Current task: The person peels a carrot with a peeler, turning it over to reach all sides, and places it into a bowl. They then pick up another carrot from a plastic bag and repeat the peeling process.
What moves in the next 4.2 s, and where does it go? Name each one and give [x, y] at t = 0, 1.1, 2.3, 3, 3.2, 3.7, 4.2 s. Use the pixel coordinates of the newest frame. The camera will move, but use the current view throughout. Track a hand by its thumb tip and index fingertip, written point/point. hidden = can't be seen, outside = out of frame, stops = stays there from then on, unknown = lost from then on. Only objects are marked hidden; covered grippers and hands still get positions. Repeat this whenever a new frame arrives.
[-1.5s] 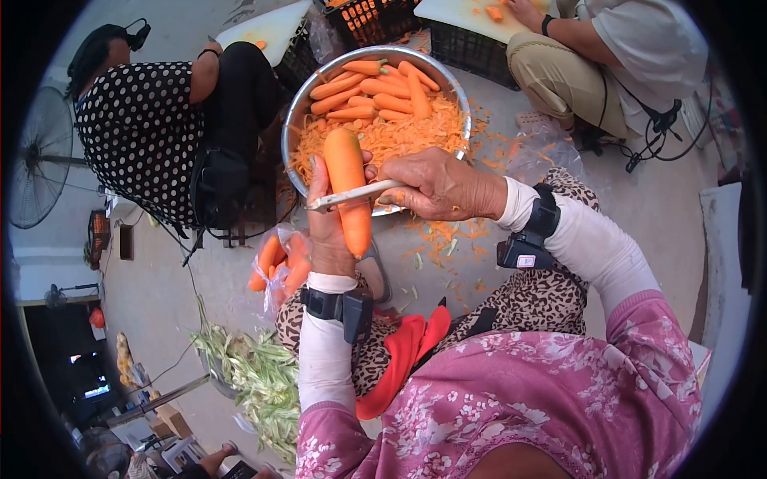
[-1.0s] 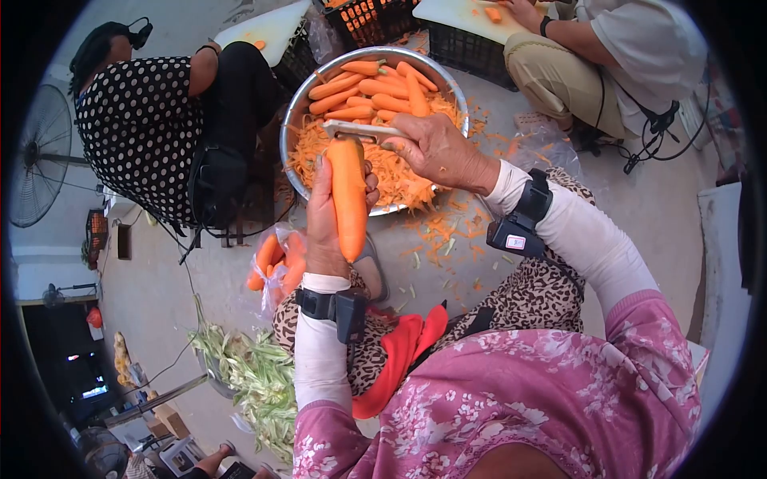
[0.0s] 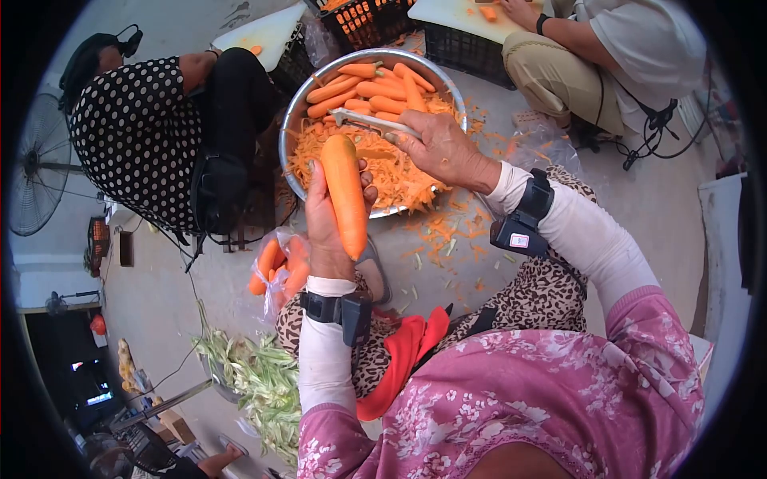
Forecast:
large orange carrot: [345, 194] [364, 198] [352, 202] [347, 195] [353, 200] [346, 194] [358, 197]
metal vegetable peeler: [374, 122] [378, 131] [371, 135] [353, 200] [364, 133] [356, 186] [382, 137]
left hand: [311, 161]/[349, 153] [335, 166]/[368, 158] [320, 166]/[361, 155] [304, 169]/[342, 159] [319, 164]/[355, 156] [306, 166]/[343, 152] [322, 159]/[365, 155]
right hand: [392, 139]/[403, 135] [400, 140]/[403, 138] [398, 143]/[410, 143] [388, 205]/[388, 196] [396, 146]/[406, 141] [388, 192]/[377, 181] [399, 142]/[410, 139]

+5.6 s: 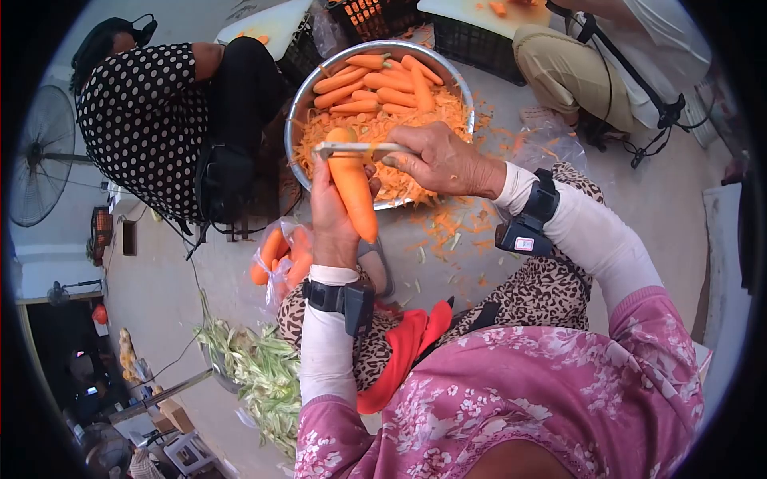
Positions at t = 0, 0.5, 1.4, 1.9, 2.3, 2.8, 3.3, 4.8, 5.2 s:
metal vegetable peeler: [361, 147] [381, 119] [363, 153] [363, 150] [371, 118] [370, 126] [394, 106] [371, 140] [382, 114]
right hand: [395, 156]/[393, 148] [402, 131]/[411, 128] [394, 171]/[394, 162] [392, 165]/[395, 159] [400, 139]/[408, 132] [396, 138]/[403, 138] [420, 122]/[423, 122] [399, 148]/[403, 146] [404, 130]/[406, 134]

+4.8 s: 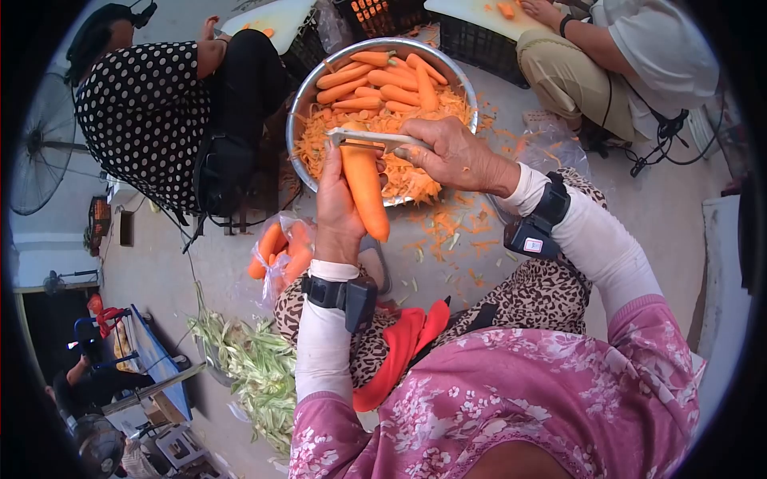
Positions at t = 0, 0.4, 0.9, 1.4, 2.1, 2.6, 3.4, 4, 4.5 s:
metal vegetable peeler: [376, 138] [388, 112] [389, 121] [381, 126] [370, 182] [392, 113] [397, 110] [373, 159] [372, 146]
left hand: [323, 145]/[363, 138] [317, 141]/[364, 134] [338, 145]/[374, 143] [324, 138]/[369, 131] [317, 144]/[359, 141] [332, 143]/[373, 139] [335, 145]/[375, 142] [317, 147]/[359, 144] [311, 148]/[360, 140]
right hand: [404, 147]/[409, 145] [410, 129]/[412, 132] [416, 135]/[423, 134] [406, 145]/[413, 140] [407, 190]/[401, 179] [413, 125]/[424, 118] [422, 120]/[424, 116] [406, 175]/[407, 169] [405, 157]/[407, 149]

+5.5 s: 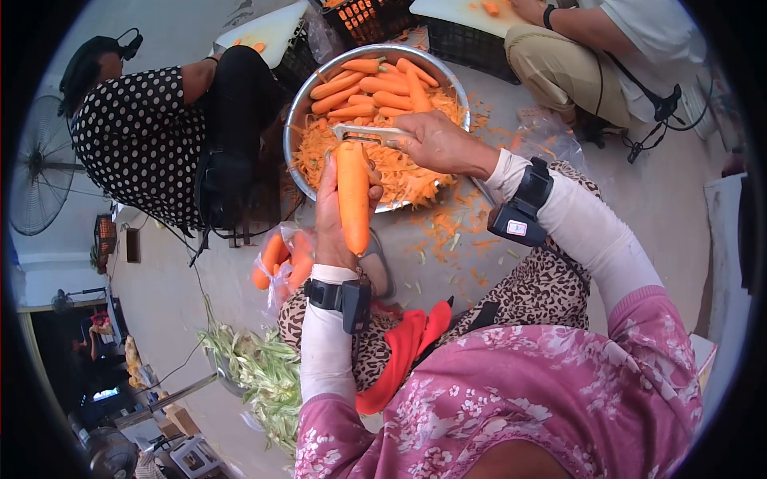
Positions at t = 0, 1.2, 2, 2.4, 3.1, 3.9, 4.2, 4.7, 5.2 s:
large orange carrot: [354, 196] [356, 197] [358, 201] [346, 200] [352, 198] [347, 184] [340, 181] [391, 152] [389, 172]
metal vegetable peeler: [370, 132] [386, 124] [383, 125] [355, 151] [360, 138] [367, 140] [368, 158] [400, 71] [384, 80]
left hand: [326, 156]/[357, 151] [319, 154]/[362, 151] [323, 156]/[371, 154] [308, 155]/[354, 143] [314, 153]/[359, 145] [302, 154]/[323, 147] [299, 155]/[302, 150] [363, 161]/[370, 160] [367, 160]/[399, 163]
right hand: [393, 140]/[407, 135] [409, 126]/[416, 123] [408, 135]/[416, 130] [386, 157]/[390, 148] [387, 152]/[389, 140] [377, 168]/[379, 168] [380, 180]/[375, 181] [409, 93]/[407, 96] [396, 102]/[399, 110]

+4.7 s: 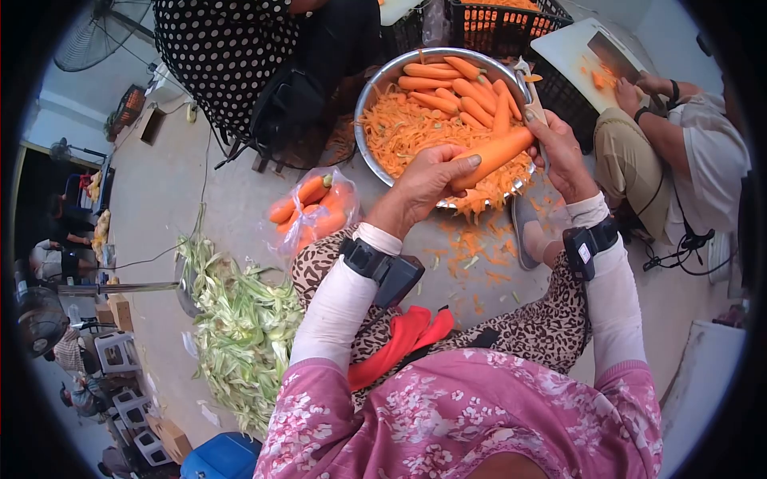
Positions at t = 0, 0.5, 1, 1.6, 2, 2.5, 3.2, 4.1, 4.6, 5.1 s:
large orange carrot: [491, 157] [484, 173] [460, 153] [473, 163] [452, 149] [453, 151] [461, 162] [455, 158] [464, 163] [473, 167]
metal vegetable peeler: [531, 96] [520, 96] [481, 140] [508, 118] [469, 160] [483, 138] [504, 115] [475, 148] [509, 111] [514, 111]
left hand: [472, 151]/[470, 153] [472, 153]/[493, 170] [446, 137]/[469, 145] [457, 143]/[481, 155] [431, 132]/[454, 132] [432, 131]/[463, 142] [448, 141]/[473, 150] [439, 137]/[462, 142] [449, 139]/[476, 145] [460, 146]/[478, 140]
right hand: [529, 118]/[524, 119] [521, 119]/[516, 127] [503, 163]/[504, 159] [524, 134]/[532, 139] [496, 179]/[500, 177] [505, 159]/[508, 158] [520, 144]/[521, 141] [499, 164]/[504, 162] [523, 139]/[525, 142] [527, 130]/[534, 134]

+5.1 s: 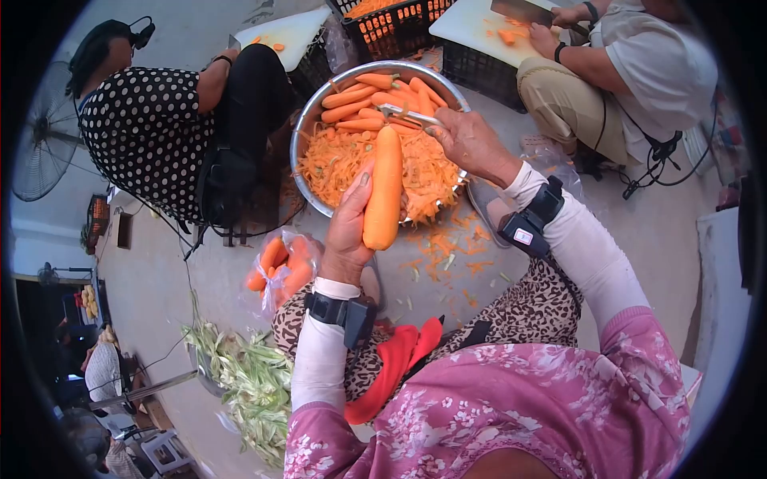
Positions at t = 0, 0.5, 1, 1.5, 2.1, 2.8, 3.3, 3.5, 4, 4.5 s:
metal vegetable peeler: [410, 115] [386, 162] [384, 167] [404, 124] [389, 152] [379, 178] [395, 124] [378, 164] [389, 132] [387, 136]
left hand: [363, 176]/[383, 160] [353, 177]/[373, 161] [345, 174]/[375, 165] [364, 175]/[386, 158] [359, 176]/[378, 164] [344, 176]/[375, 171] [352, 173]/[382, 167] stops
right hand: [429, 128]/[440, 127] [415, 173]/[420, 165] [416, 174]/[414, 167] [431, 143]/[434, 141] [421, 164]/[423, 161] [418, 184]/[415, 178] [429, 147]/[428, 143] [416, 179]/[414, 171] [426, 156]/[424, 150] [424, 155]/[419, 145]

